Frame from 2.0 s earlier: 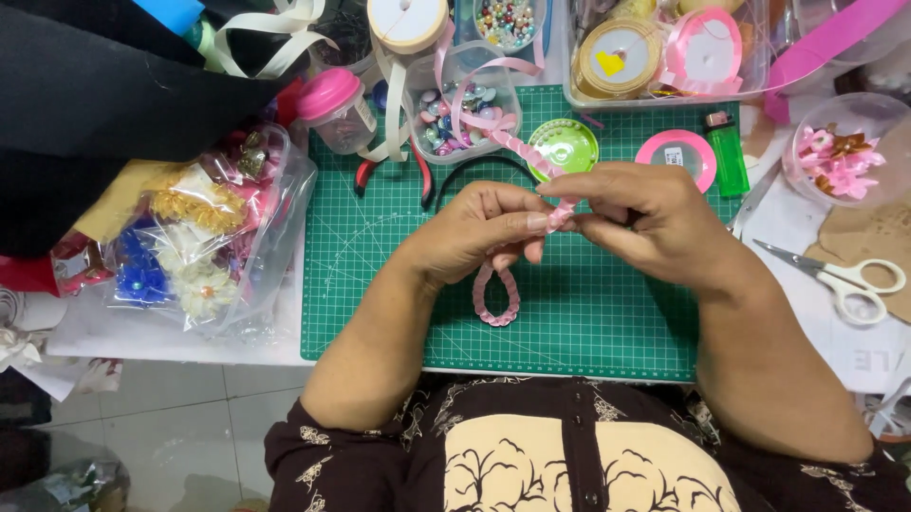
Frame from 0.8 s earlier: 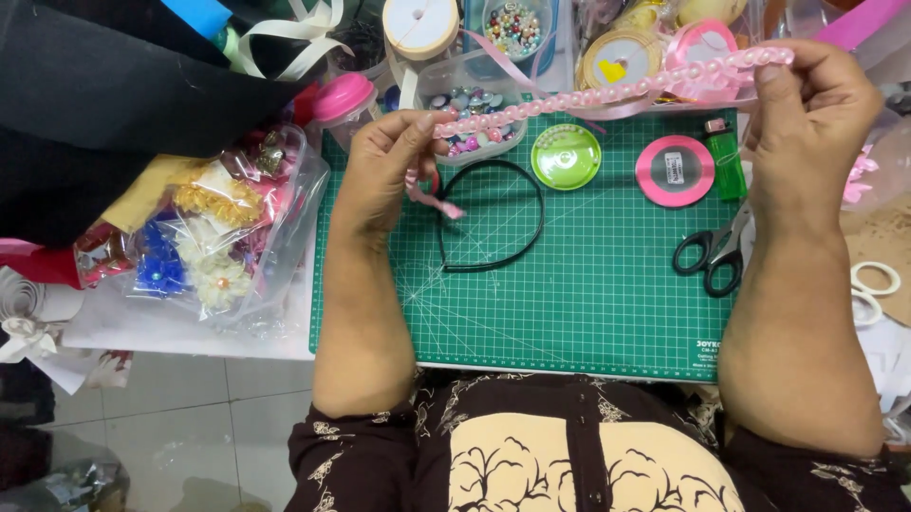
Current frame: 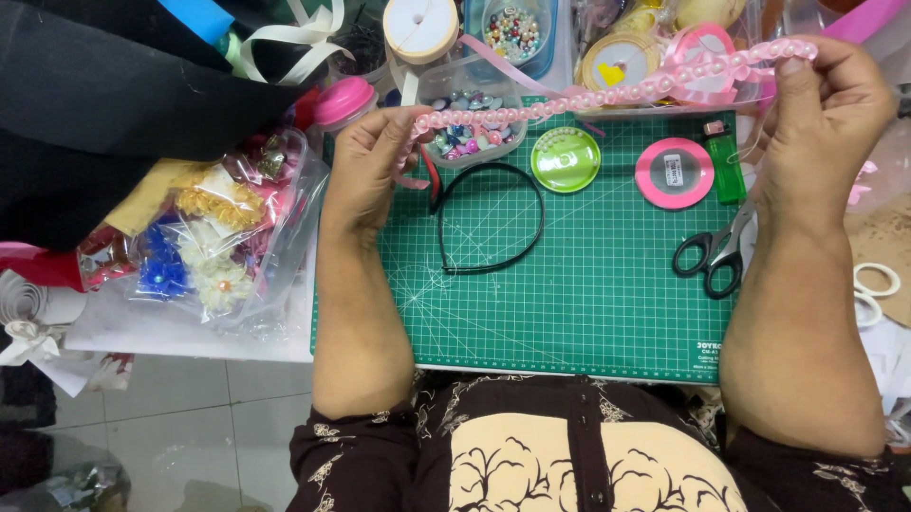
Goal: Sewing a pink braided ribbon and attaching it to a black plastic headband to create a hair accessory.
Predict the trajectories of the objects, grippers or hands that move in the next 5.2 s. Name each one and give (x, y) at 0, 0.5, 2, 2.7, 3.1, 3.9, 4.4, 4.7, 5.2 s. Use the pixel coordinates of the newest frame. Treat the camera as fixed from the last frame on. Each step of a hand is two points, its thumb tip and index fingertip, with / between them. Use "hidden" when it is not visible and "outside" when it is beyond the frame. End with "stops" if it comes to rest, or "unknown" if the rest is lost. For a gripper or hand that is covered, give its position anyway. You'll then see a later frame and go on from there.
pink braided ribbon: (595, 100) (598, 86) (604, 109) (522, 231) (527, 231) (531, 232) (530, 256) (511, 231) (520, 236)
black plastic headband: (491, 218) (491, 218) (491, 218) (491, 218) (491, 218) (489, 219) (494, 250) (500, 298) (500, 295)
left hand: (410, 114)/(428, 110) (402, 118)/(411, 98) (409, 116)/(370, 73) (383, 261)/(364, 228) (394, 283)/(378, 249) (379, 262)/(372, 245) (400, 192)/(385, 163) (422, 163)/(407, 139) (391, 201)/(382, 202)
right hand: (786, 56)/(790, 48) (807, 50)/(807, 47) (835, 56)/(835, 50) (674, 245)/(661, 228) (687, 252)/(662, 245) (512, 270)/(494, 267) (507, 302)/(507, 311) (531, 282)/(524, 264) (563, 249)/(559, 230)

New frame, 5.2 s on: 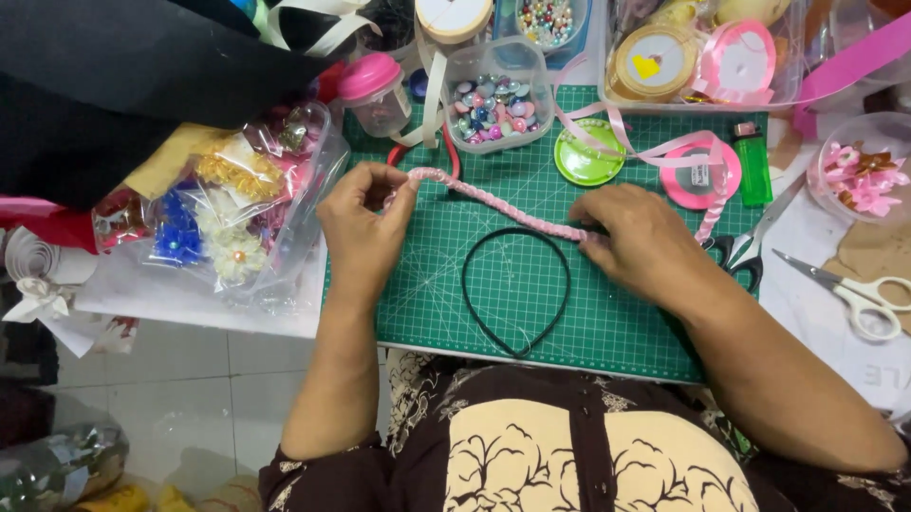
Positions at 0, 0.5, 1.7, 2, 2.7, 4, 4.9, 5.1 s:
pink braided ribbon: (541, 225) (534, 212) (524, 194) stops
black plastic headband: (515, 289) (515, 289) (515, 289) (515, 289) (514, 262) (516, 258) (516, 250) (515, 251)
left hand: (414, 180)/(405, 181) (423, 279)/(422, 283) (463, 279)/(443, 258) (448, 288)/(440, 254) (450, 305)/(459, 303) (466, 282)/(456, 300) (459, 282)/(461, 281) (467, 281)/(460, 283)
right hand: (583, 242)/(580, 222) (592, 221)/(582, 206) (549, 230)/(544, 222) (545, 225)/(538, 220) (556, 223)/(553, 216) (566, 231)/(560, 216) stops

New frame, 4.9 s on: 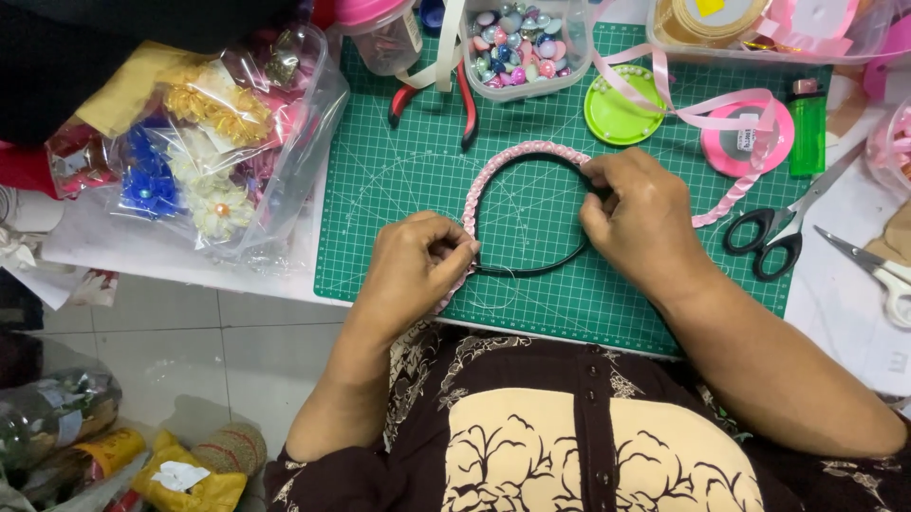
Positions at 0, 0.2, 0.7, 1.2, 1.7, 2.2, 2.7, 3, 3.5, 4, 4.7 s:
pink braided ribbon: (538, 146) (538, 147) (538, 147) (541, 148) (546, 146) (547, 148) (547, 146) (547, 148) (548, 145) (545, 131) (560, 129)
black plastic headband: (532, 213) (531, 214) (532, 214) (533, 215) (534, 213) (536, 214) (535, 214) (535, 215) (535, 212) (536, 199) (553, 199)
left hand: (468, 246)/(470, 246) (477, 245)/(469, 247) (476, 244)/(466, 239) (476, 244)/(466, 239) (479, 244)/(464, 242) (482, 244)/(466, 246) (482, 243)/(467, 247) (481, 243)/(467, 246) (480, 241)/(468, 242) (483, 231)/(469, 234) (501, 235)/(488, 232)
right hand: (596, 192)/(589, 168) (592, 194)/(584, 171) (616, 191)/(610, 162) (617, 203)/(603, 167) (631, 268)/(635, 222) (621, 258)/(620, 210) (649, 282)/(638, 256) (648, 269)/(637, 248) (647, 253)/(652, 241) (609, 295)/(623, 258) (595, 262)/(605, 239)

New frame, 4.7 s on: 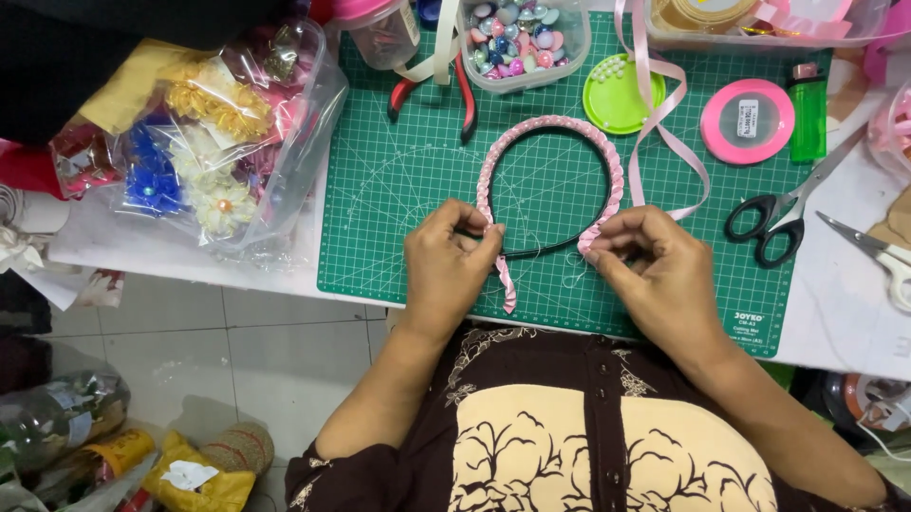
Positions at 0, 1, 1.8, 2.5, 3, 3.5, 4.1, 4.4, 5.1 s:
left hand: (498, 228)/(485, 226) (494, 222)/(480, 226) (495, 245)/(493, 209) (521, 251)/(512, 223) (518, 256)/(508, 204) (524, 255)/(504, 191) (512, 252)/(503, 193) (512, 252)/(501, 191) (611, 209)/(633, 196)
right hand: (592, 252)/(602, 229) (625, 247)/(627, 221) (640, 256)/(625, 226) (618, 254)/(619, 230) (599, 254)/(603, 232) (599, 256)/(595, 228) (590, 259)/(590, 223) (588, 259)/(588, 222) (648, 223)/(647, 176)

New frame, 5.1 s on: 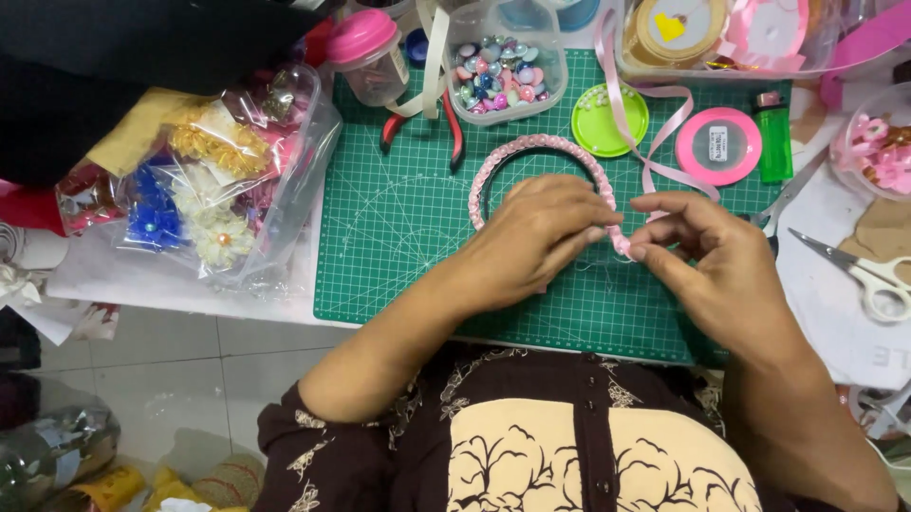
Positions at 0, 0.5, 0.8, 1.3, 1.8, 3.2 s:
pink braided ribbon: (544, 141) (585, 171) (617, 181) (586, 164) (590, 161) (574, 170)
sewing needle with thread: hidden hidden hidden hidden (655, 137) (819, 107)
left hand: (600, 236)/(620, 222) (667, 184)/(660, 197) (658, 157)/(633, 184) (607, 126)/(617, 132) (606, 131)/(606, 144) (597, 137)/(592, 153)
right hand: (636, 247)/(633, 204) (669, 168)/(668, 119) (653, 140)/(664, 106) (585, 207)/(585, 156) (680, 134)/(660, 141) (870, 94)/(879, 95)

